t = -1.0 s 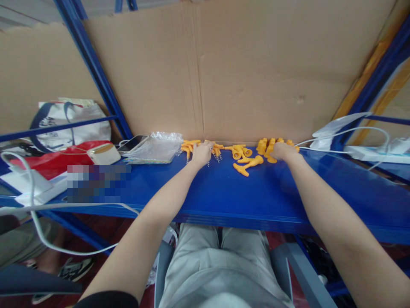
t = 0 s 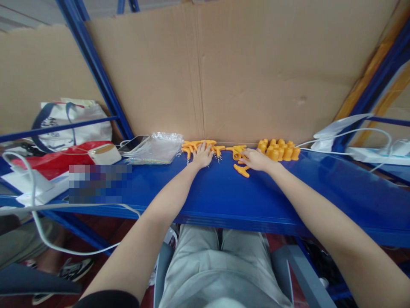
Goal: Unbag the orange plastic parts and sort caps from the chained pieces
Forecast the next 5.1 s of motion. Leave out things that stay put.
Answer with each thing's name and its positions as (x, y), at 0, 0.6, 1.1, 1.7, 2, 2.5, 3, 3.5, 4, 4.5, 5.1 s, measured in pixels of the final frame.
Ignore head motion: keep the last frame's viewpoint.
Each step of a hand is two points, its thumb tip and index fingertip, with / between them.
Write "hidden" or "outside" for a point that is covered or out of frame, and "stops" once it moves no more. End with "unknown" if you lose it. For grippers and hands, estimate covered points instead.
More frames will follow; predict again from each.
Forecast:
orange T-handle corkscrew: (231, 150) (229, 152) (228, 137) (220, 143) (224, 149) (225, 151) (224, 152) (214, 145) (211, 143) (212, 139) (209, 141)
orange plastic cap: (241, 151) (239, 157) (241, 143) (236, 148) (237, 150) (236, 152) (237, 152) (261, 144) (265, 151) stops
left hand: (212, 150)/(210, 145) (223, 159)/(221, 151) (221, 155)/(224, 141) (223, 148)/(230, 146) (226, 152)/(230, 150) (227, 154)/(229, 154) (227, 152)/(226, 154) (216, 145)/(217, 146) (212, 144)/(214, 143) (210, 145)/(212, 140) (215, 153)/(214, 146)

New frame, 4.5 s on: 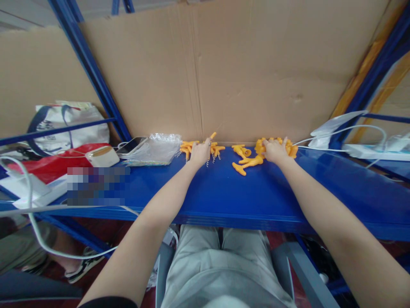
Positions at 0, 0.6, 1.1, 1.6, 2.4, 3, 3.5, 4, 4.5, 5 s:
orange T-handle corkscrew: (240, 169) (240, 169) (240, 169) (234, 163) (223, 152) (224, 154) (225, 154) (225, 154) (225, 154) (219, 151)
orange plastic cap: (257, 161) (257, 161) (254, 161) (247, 158) (236, 153) (237, 154) (237, 154) (237, 154) (238, 153) (252, 146)
left hand: (208, 145)/(210, 140) (214, 153)/(212, 145) (216, 153)/(215, 145) (218, 155)/(217, 148) (229, 155)/(229, 156) (230, 155)/(228, 158) (231, 156)/(230, 158) (229, 156)/(228, 158) (229, 156)/(227, 158) (224, 152)/(221, 154)
right hand: (264, 152)/(261, 145) (260, 149)/(257, 145) (245, 154)/(240, 153) unknown

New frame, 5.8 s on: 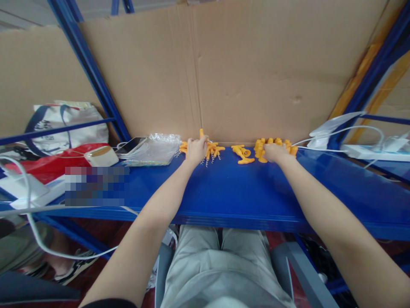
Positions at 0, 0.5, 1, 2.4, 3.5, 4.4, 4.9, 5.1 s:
orange T-handle corkscrew: (246, 160) (246, 160) (240, 161) (220, 158) (219, 156) (223, 154) stops
orange plastic cap: (237, 150) (237, 150) (236, 151) (228, 142) (233, 152) (237, 145) (237, 147) (249, 139)
left hand: (204, 142)/(207, 138) (207, 146)/(207, 142) (208, 150)/(205, 143) (226, 150)/(223, 155) (227, 155)/(226, 158) (236, 149)/(233, 154) (233, 149)/(231, 151) (233, 148)/(231, 150)
right hand: (264, 153)/(261, 149) (255, 151)/(256, 146) (236, 163)/(236, 164) (229, 162)/(217, 162) (234, 149)/(229, 153) (237, 142)/(233, 144) (239, 148)/(233, 146) (250, 138)/(244, 139)

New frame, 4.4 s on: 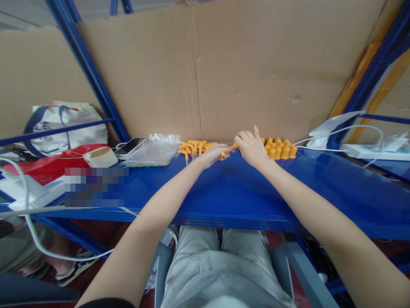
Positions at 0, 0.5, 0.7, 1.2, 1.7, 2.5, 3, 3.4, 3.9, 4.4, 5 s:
orange T-handle corkscrew: (222, 154) (222, 153) (222, 153) (208, 143) (206, 138) (204, 143) hidden hidden hidden hidden hidden
orange plastic cap: (236, 145) (236, 147) (248, 139) (280, 154) (279, 155) stops
orange T-handle corkscrew: (238, 147) (238, 147) (238, 147) (238, 147) (238, 147) (238, 147) (238, 147) (217, 140) (219, 150) stops
orange plastic cap: (246, 152) (246, 152) (246, 152) (246, 152) (246, 152) (245, 153) (247, 152) (233, 145) (232, 151) stops
left hand: (235, 149)/(232, 154) (232, 149)/(230, 151) (232, 148)/(230, 150) (213, 144)/(211, 146) (209, 148)/(209, 140) (213, 153)/(212, 145) (213, 152)/(212, 144) (221, 149)/(227, 142) (222, 151)/(222, 154) (227, 153)/(226, 156) (228, 152)/(226, 157)
right hand: (236, 142)/(232, 144) (238, 148)/(232, 146) (249, 138)/(243, 138) (274, 154)/(274, 148) unknown

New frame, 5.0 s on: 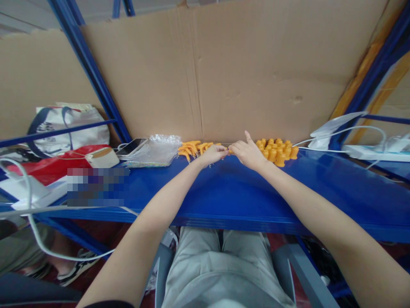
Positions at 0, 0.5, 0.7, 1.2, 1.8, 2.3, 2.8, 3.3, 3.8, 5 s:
orange T-handle corkscrew: (223, 151) (224, 154) (224, 153) (214, 146) (215, 144) (210, 145) (207, 145) (209, 145) (213, 148) (224, 159)
orange plastic cap: (234, 151) (235, 153) (235, 151) (252, 144) (254, 159) (254, 159) (254, 159) (253, 159) (252, 159) (249, 156)
left hand: (229, 152)/(227, 158) (229, 154)/(229, 157) (231, 152)/(231, 157) (222, 145)/(221, 147) (214, 149)/(218, 146) (208, 148)/(208, 142) (202, 151)/(208, 145) (211, 154)/(216, 153) (217, 145)/(218, 145) (222, 159)/(225, 160)
right hand: (234, 151)/(228, 151) (237, 152)/(231, 153) (238, 148)/(231, 151) (248, 145)/(248, 143) (249, 156)/(252, 156) (249, 158)/(253, 159) (250, 159)/(253, 159) (246, 159)/(249, 156) (248, 160)/(249, 159) (249, 157)/(246, 154)

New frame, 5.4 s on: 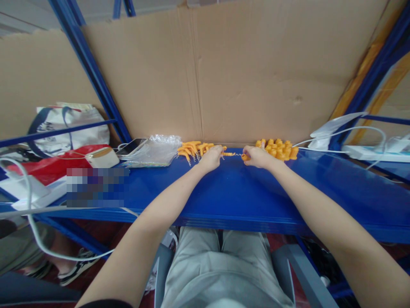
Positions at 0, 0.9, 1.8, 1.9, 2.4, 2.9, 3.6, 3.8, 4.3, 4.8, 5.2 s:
orange plastic cap: (246, 156) (242, 154) (241, 153) (242, 152) (243, 154) (238, 151) stops
right hand: (246, 160)/(242, 155) (242, 156)/(238, 155) (237, 153)/(234, 152) (236, 151)/(235, 151) (237, 144)/(237, 147) (241, 151)/(241, 148) (241, 154)/(240, 146) (239, 151)/(241, 152) (238, 144)/(243, 156) (235, 155)/(239, 149) (234, 155)/(239, 151)

